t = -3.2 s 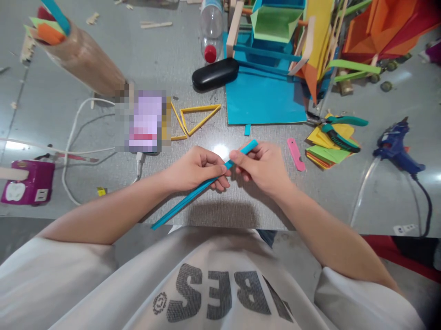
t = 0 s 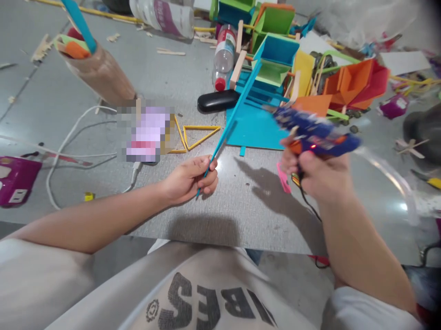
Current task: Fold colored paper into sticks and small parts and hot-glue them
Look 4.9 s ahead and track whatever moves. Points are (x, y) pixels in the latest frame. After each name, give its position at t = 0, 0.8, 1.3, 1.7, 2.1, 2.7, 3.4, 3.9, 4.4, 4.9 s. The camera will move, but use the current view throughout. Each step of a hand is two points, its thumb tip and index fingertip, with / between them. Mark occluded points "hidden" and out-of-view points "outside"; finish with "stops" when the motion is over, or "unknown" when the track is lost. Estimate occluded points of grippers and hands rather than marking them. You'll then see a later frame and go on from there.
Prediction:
long folded blue paper strip: (229, 126) (237, 132) (240, 137) (242, 143) (242, 145) (241, 145) (241, 146) (241, 146) (242, 144) (231, 135)
dark blue hot glue gun: hidden (263, 166) (262, 171) (263, 172) (265, 171) (272, 166) (283, 160) (292, 157) (340, 140) (413, 166)
left hand: (216, 161)/(211, 171) (219, 161)/(215, 174) (219, 166)/(214, 177) (219, 167)/(213, 178) (219, 167)/(213, 178) (219, 168)/(212, 178) (219, 169)/(212, 179) (220, 170)/(212, 182) (218, 171)/(210, 180) (212, 166)/(203, 177)

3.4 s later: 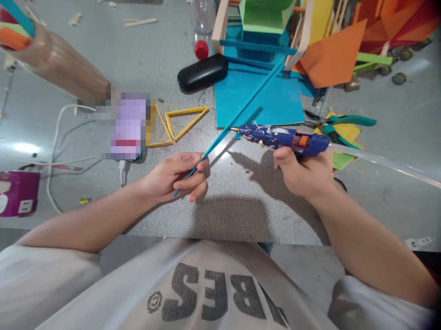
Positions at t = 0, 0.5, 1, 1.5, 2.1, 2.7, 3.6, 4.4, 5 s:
long folded blue paper strip: (229, 126) (229, 126) (230, 124) (212, 114) (213, 116) (226, 173) (228, 176) (231, 177) (232, 176)
dark blue hot glue gun: (283, 138) (295, 131) (367, 89) outside (419, 152) stops
left hand: (206, 159)/(198, 173) (207, 160)/(199, 175) (204, 162)/(196, 174) (195, 157)/(188, 172) (203, 161)/(191, 178) (210, 181)/(206, 179) (214, 182)/(215, 187) (222, 196)/(225, 186) (221, 194)/(216, 179)
right hand: (271, 151)/(267, 158) (279, 143)/(274, 154) (338, 101)/(306, 117) (440, 153)/outside (427, 142)/outside (244, 172)/(236, 172) (240, 177)/(234, 179) (239, 180)/(244, 187) (249, 182)/(252, 184)

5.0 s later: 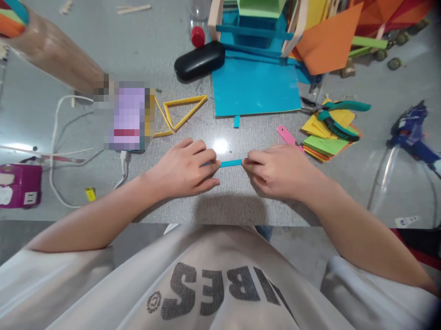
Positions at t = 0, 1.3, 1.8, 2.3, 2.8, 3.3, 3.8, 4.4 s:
long folded blue paper strip: (232, 163) (226, 162) (214, 177) (225, 160) (264, 137) (275, 145) (274, 141) (265, 141)
left hand: (222, 181)/(216, 167) (206, 164)/(211, 165) (215, 173)/(217, 184) (207, 175)/(211, 174) (222, 173)/(219, 173) (221, 170)/(218, 175) (224, 171)/(224, 173) (214, 150)/(214, 157)
right hand: (249, 169)/(251, 171) (247, 157)/(246, 158) (237, 164)/(236, 163) (251, 150)/(245, 154) (228, 156)/(238, 158) (226, 160)/(234, 162) (227, 158)/(236, 161) (230, 151)/(239, 158)

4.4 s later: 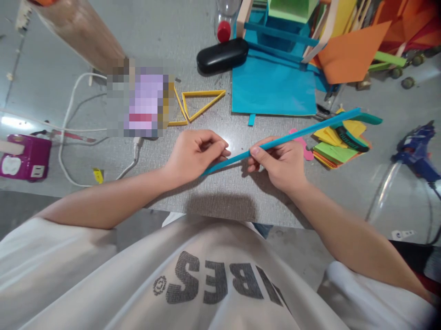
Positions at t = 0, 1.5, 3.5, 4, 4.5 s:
long folded blue paper strip: (283, 140) (272, 144) (223, 161) (214, 156) (210, 148)
dark blue hot glue gun: (418, 150) (418, 150) (418, 150) outside (308, 123)
left hand: (229, 145)/(227, 152) (230, 144)/(215, 160) (239, 160)/(226, 159) (237, 148)/(219, 148) (230, 140)/(215, 141)
right hand: (248, 147)/(252, 155) (245, 152)/(250, 159) (408, 172)/(438, 148) outside (296, 139)/(281, 140)

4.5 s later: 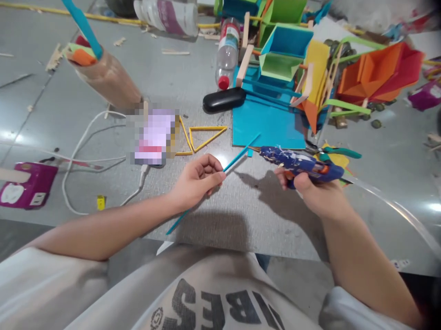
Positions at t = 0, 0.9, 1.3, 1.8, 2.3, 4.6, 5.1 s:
long folded blue paper strip: (215, 181) (219, 185) (220, 186) (219, 188) (220, 187) (218, 193) (216, 194)
dark blue hot glue gun: (300, 162) (286, 179) (281, 184) (285, 182) (294, 178) (419, 154) (400, 187)
left hand: (234, 175)/(219, 173) (237, 184)/(224, 178) (238, 187)/(225, 180) (237, 187)/(225, 180) (235, 187)/(226, 181) (230, 193)/(229, 191) (228, 194)/(228, 192)
right hand: (292, 177)/(278, 173) (278, 194)/(276, 192) (274, 197)/(277, 196) (275, 196)/(280, 195) (281, 189)/(290, 190) (407, 167)/(382, 171) (383, 193)/(391, 193)

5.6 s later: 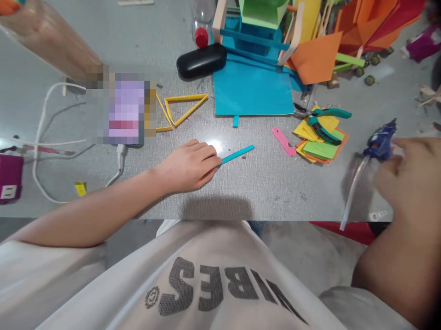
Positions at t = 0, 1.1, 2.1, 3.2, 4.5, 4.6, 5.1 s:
long folded blue paper strip: (203, 170) (209, 167) (200, 166) (195, 169) (208, 160) (208, 158) (210, 157)
left hand: (216, 168)/(218, 165) (216, 166)/(221, 164) (216, 164)/(217, 162) (217, 161)/(208, 166) (207, 169)/(200, 174) (207, 167)/(199, 173) (215, 161)/(209, 165)
right hand: (374, 156)/(375, 138) (244, 179)/(243, 155) (283, 135)/(278, 123) (244, 107)/(243, 128) (205, 156)/(213, 164) (213, 145)/(218, 158) (224, 129)/(231, 140)

